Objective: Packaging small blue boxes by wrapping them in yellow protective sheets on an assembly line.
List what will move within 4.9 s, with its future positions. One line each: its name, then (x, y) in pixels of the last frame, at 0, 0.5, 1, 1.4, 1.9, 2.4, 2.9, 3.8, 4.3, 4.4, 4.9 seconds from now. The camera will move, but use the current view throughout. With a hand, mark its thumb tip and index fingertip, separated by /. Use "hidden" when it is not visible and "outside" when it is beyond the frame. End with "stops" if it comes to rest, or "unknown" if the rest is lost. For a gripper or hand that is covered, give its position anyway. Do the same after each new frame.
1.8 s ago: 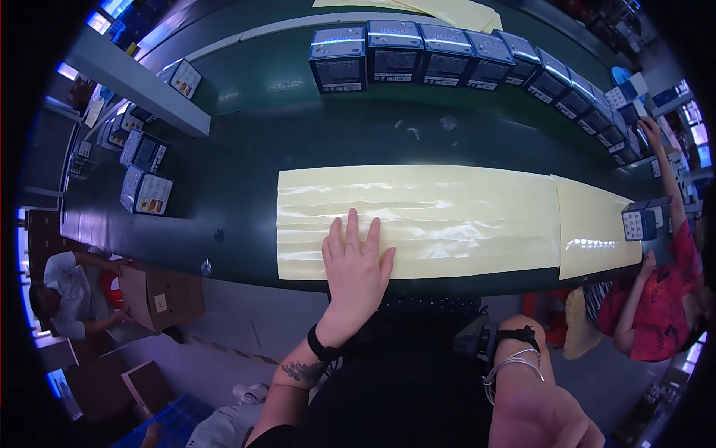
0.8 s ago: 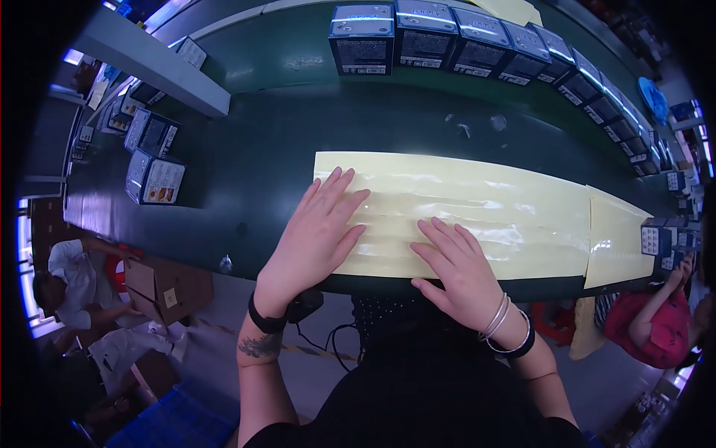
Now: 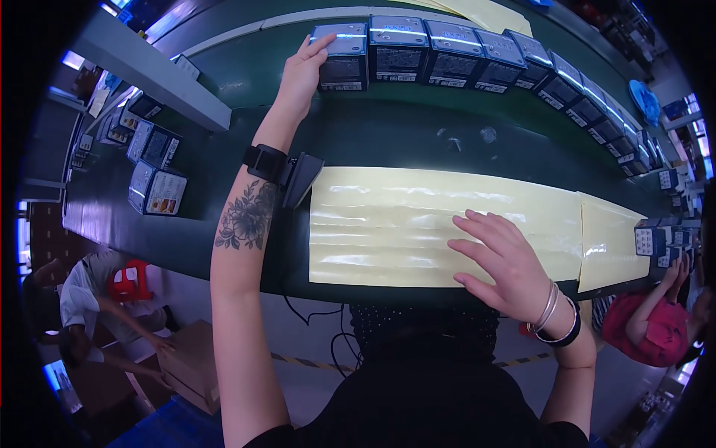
glossy yellow sheet: (447, 227) (461, 234) (465, 241) (475, 245) (485, 245) (486, 240) (487, 243) (491, 249) (499, 246) (495, 248) (506, 243)
small blue box: (340, 57) (255, 53) stops
left hand: (320, 45)/(330, 33) (379, 212)/(386, 190) (376, 229)/(382, 210) (371, 240)/(381, 223) (388, 240)/(384, 233) (363, 47)/(356, 37) (345, 35)/(345, 25) (375, 240)/(382, 231) (387, 172)/(380, 161) (373, 90)/(363, 76) (387, 23)/(378, 14)
right hand: (460, 277)/(452, 243) (411, 233)/(411, 195) (410, 243)/(411, 211) (412, 243)/(413, 211) (418, 246)/(420, 213) (420, 243)/(422, 211) unknown

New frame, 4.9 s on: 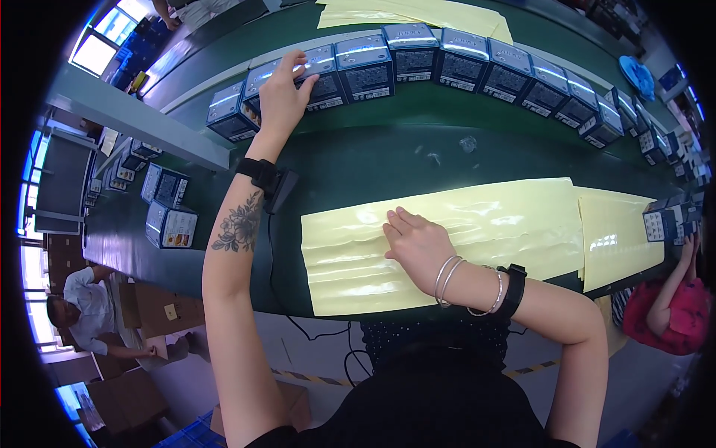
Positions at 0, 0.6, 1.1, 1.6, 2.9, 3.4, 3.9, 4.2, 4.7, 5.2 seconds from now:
glossy yellow sheet: (452, 240) (458, 242) (468, 248) (473, 260) (500, 264) (509, 261) (517, 254) (515, 256) (521, 259) (529, 262)
left hand: (315, 72)/(307, 66) (378, 232)/(380, 219) (400, 254)/(398, 238) (401, 267)/(396, 250) (433, 262)/(439, 257) (445, 256)/(447, 254) (363, 82)/(354, 76) (340, 75)/(332, 68) (336, 79)/(338, 56) (459, 293)/(458, 249)
right hand: (394, 253)/(391, 226) (396, 256)/(400, 232) (421, 261)/(414, 228) (430, 271)/(423, 243) (452, 258)/(459, 251) (461, 253)/(468, 248) (477, 254)/(481, 248) (475, 258)/(479, 252) (502, 268)/(494, 244) (499, 314)/(496, 275)

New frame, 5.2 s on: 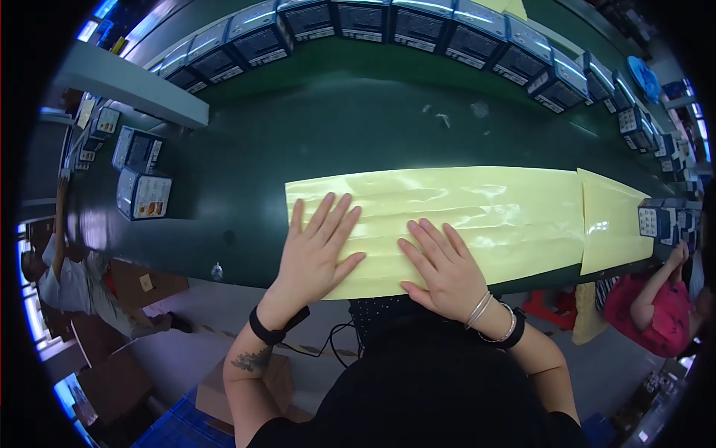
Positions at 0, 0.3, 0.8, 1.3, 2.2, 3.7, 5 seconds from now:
glossy yellow sheet: (442, 230) (438, 215) (430, 220) (391, 241) (406, 243) (427, 230) hidden
left hand: (360, 255)/(357, 209) (335, 244)/(325, 201) (283, 236)/(276, 192) (485, 260)/(496, 241) (503, 252)/(508, 244) (526, 269)/(528, 260) (268, 28)/outside
right hand: (403, 283)/(400, 240) (455, 254)/(456, 226) (555, 226)/(557, 203) (495, 267)/(509, 230) (503, 268)/(510, 245) (519, 271)/(542, 226) unknown

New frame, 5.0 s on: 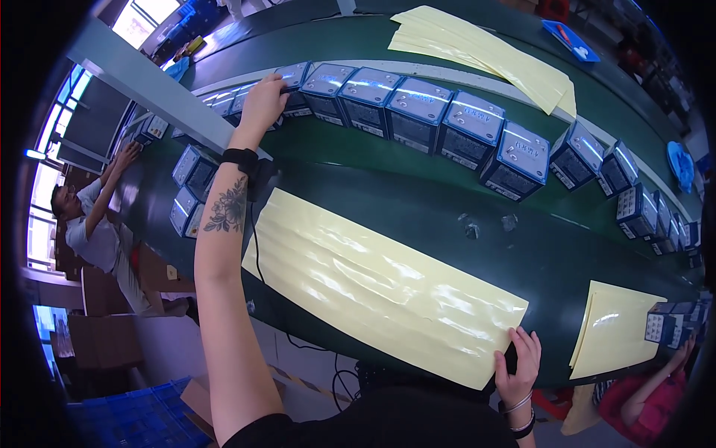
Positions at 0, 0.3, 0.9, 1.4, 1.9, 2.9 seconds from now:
glossy yellow sheet: hidden (383, 291) (408, 307) (421, 311) (426, 313) (523, 333)
small blue box: (328, 93) (329, 92) (449, 127) (455, 142) stops
small blue box: (368, 102) (368, 102) (492, 138) (510, 157) stops
small blue box: (417, 114) (417, 114) (538, 156) (552, 170) stops
small blue box: (470, 131) (470, 131) (581, 173) (588, 184) stops
small blue box: (516, 161) (516, 161) (618, 207) (630, 227) stops
left hand: (285, 99)/(289, 73) (311, 106)/(341, 60) (433, 144)/(464, 89) (502, 296)/(525, 287) (505, 322)/(520, 311) (437, 436)/(464, 432)

